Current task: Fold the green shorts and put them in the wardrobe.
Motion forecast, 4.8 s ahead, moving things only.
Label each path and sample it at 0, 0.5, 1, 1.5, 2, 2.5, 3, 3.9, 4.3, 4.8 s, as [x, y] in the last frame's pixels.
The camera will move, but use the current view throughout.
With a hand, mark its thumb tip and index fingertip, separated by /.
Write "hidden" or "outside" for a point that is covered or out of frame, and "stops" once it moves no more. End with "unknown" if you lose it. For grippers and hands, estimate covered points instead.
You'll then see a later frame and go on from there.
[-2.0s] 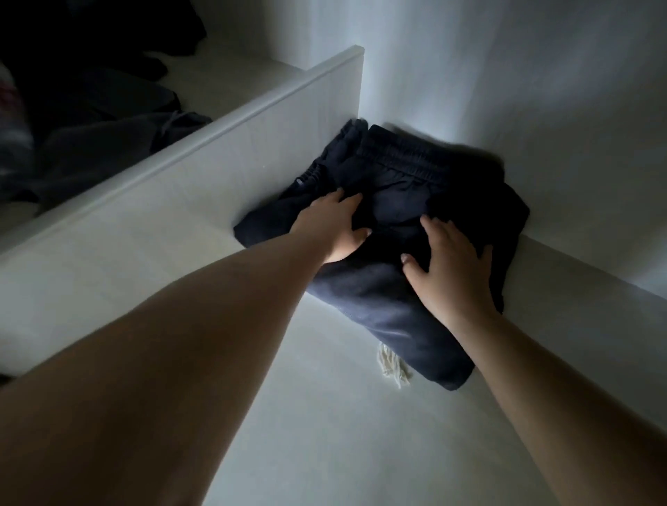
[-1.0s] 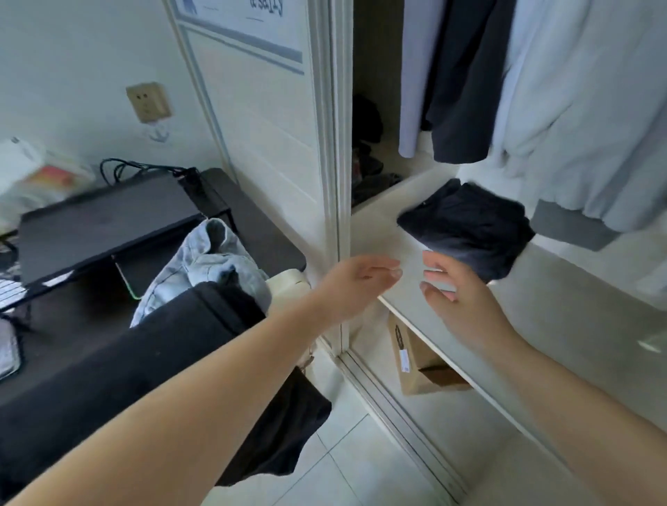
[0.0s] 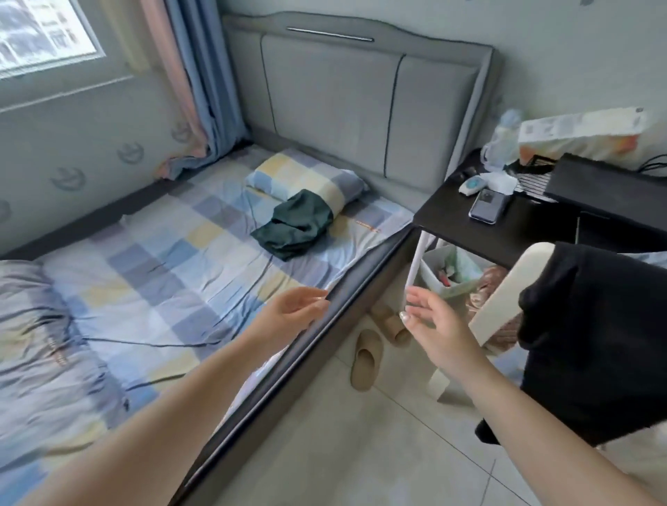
green shorts with orange lettering: [295, 223] [295, 223] [295, 223] [295, 223] [296, 225] [287, 229] [276, 239] [251, 274] [246, 272] [237, 243]
left hand: [324, 305]/[329, 297] [185, 291]/[189, 287] [219, 239]/[220, 237] [254, 250]/[255, 246] [260, 256]/[259, 247] [260, 254]/[256, 254] [249, 252]/[249, 249] [197, 209]/[205, 208] [225, 200]/[222, 175] [161, 150]/[173, 148]
right hand: [401, 313]/[402, 288] [261, 302]/[260, 282] [279, 245]/[281, 238] [272, 255]/[273, 248] [271, 257]/[276, 254] [281, 255]/[277, 255] [291, 250]/[281, 244] [270, 208]/[264, 205] [225, 189]/[223, 183] [265, 210]/[268, 207]

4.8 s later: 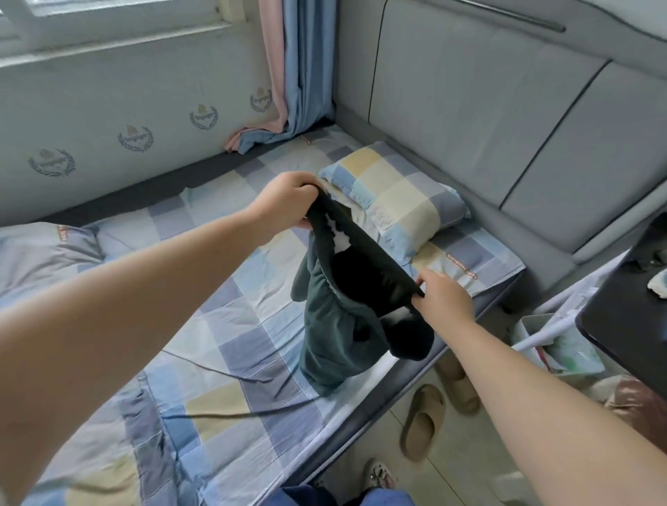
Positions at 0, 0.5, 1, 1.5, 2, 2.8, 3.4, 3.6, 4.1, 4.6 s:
green shorts with orange lettering: [349, 308] [301, 308] [275, 331] [284, 328] [276, 296] [296, 188] [302, 298] [305, 334] [308, 362] [310, 360]
left hand: [304, 193]/[326, 198] [237, 235]/[217, 232] [194, 232]/[176, 229] [153, 272]/[166, 262] [167, 230]/[174, 236] [170, 166]/[181, 158] [229, 381]/[226, 358] [243, 427]/[241, 404] [275, 444]/[261, 430] [372, 414]/[374, 390]
right hand: [415, 293]/[419, 289] [388, 269]/[390, 263] [411, 285]/[407, 277] [413, 260]/[400, 253] [375, 222]/[367, 220] [366, 148]/[364, 142] [387, 331]/[378, 325] [389, 378]/[380, 372] [386, 406]/[378, 397] [368, 338]/[364, 331]

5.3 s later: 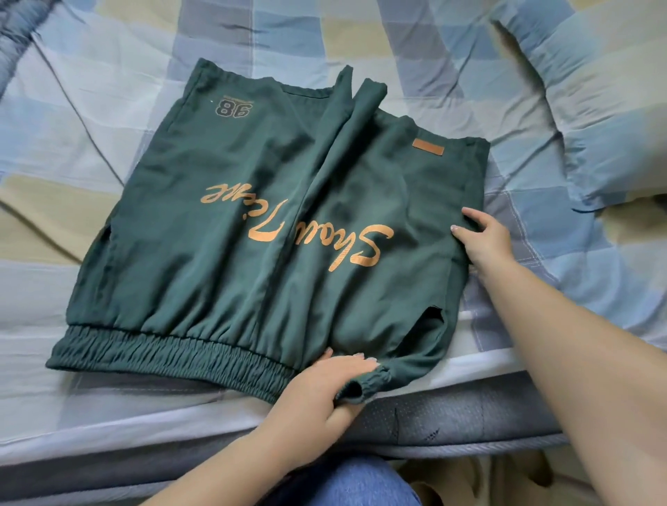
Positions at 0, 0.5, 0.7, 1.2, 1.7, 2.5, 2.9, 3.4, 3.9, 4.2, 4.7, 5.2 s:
green shorts with orange lettering: [292, 235] [262, 226] [222, 208] [193, 210] [186, 196] [177, 238] [128, 345] [169, 269] [217, 242] [197, 230] [213, 233] [209, 228]
left hand: [361, 391]/[384, 361] [203, 291]/[220, 271] [128, 277]/[145, 258] [86, 325]/[98, 303] [10, 314]/[87, 268] [72, 369]/[102, 339] [18, 458]/[61, 432] [79, 183]/[103, 212] [128, 153]/[132, 166] [174, 166]/[183, 133] [179, 190]/[162, 149] [118, 199]/[133, 216]
right hand: [451, 228]/[461, 210] [373, 123]/[378, 108] [277, 58]/[285, 36] [160, 107]/[163, 74] [253, 259]/[216, 231] [204, 401]/[178, 361] [170, 471]/[169, 461] [224, 172]/[228, 181] [253, 140]/[266, 147] [213, 159]/[228, 120] [233, 204]/[250, 164] [277, 198]/[279, 218]

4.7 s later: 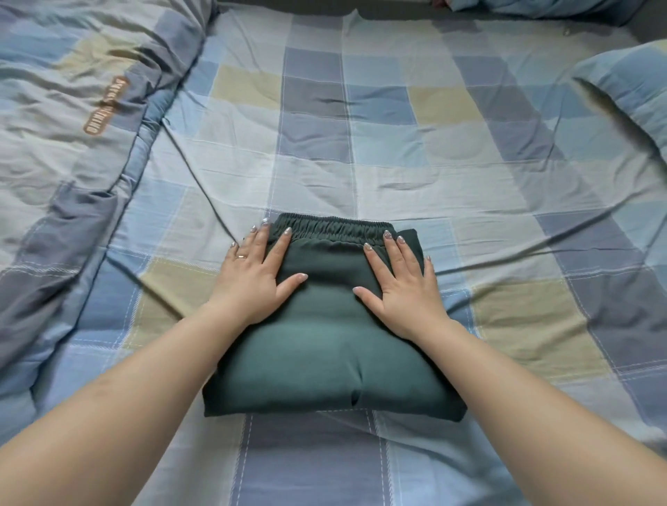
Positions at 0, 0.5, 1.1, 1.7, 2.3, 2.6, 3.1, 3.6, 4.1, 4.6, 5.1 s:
green shorts with orange lettering: [333, 318] [338, 316] [361, 358] hidden hidden hidden hidden hidden hidden hidden hidden
left hand: [302, 274]/[283, 230] [257, 292]/[260, 303] [278, 337]/[284, 310] unknown
right hand: [357, 289]/[369, 244] [411, 287]/[403, 303] [435, 346]/[430, 325] unknown

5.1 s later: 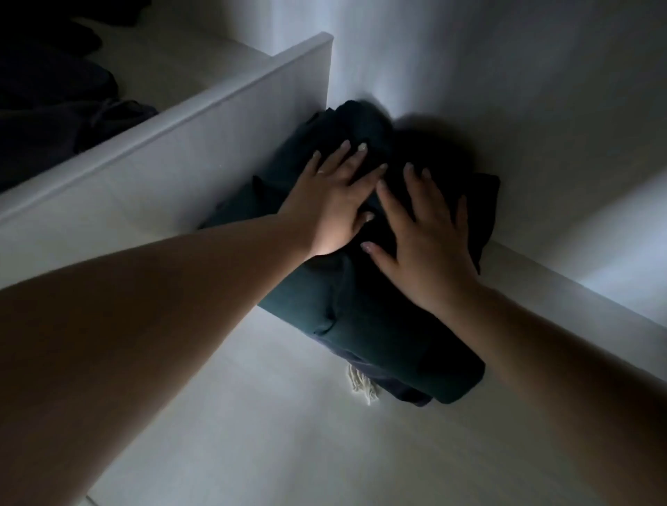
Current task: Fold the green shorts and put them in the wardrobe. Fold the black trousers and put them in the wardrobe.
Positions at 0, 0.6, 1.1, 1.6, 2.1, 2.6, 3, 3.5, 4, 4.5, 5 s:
left hand: [367, 209]/[380, 158] [338, 217]/[339, 190] [157, 333]/[195, 317] unknown
right hand: [368, 238]/[387, 179] [384, 248]/[396, 199] [275, 467]/[312, 357] unknown

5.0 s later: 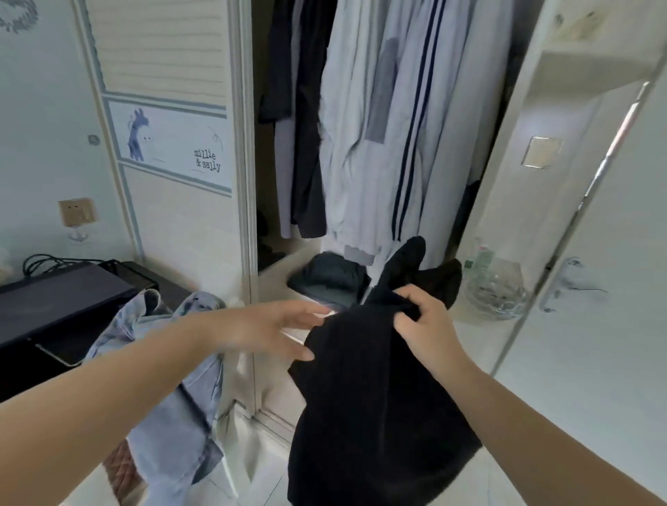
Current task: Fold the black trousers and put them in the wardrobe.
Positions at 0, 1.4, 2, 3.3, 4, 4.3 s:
black trousers: [380, 402] [374, 366] [438, 360] hidden hidden hidden
left hand: [315, 356]/[336, 310] [377, 265]/[382, 283] [399, 229]/[417, 238] outside unknown
right hand: [389, 314]/[376, 305] [442, 282]/[449, 286] [427, 231]/[430, 251] outside unknown

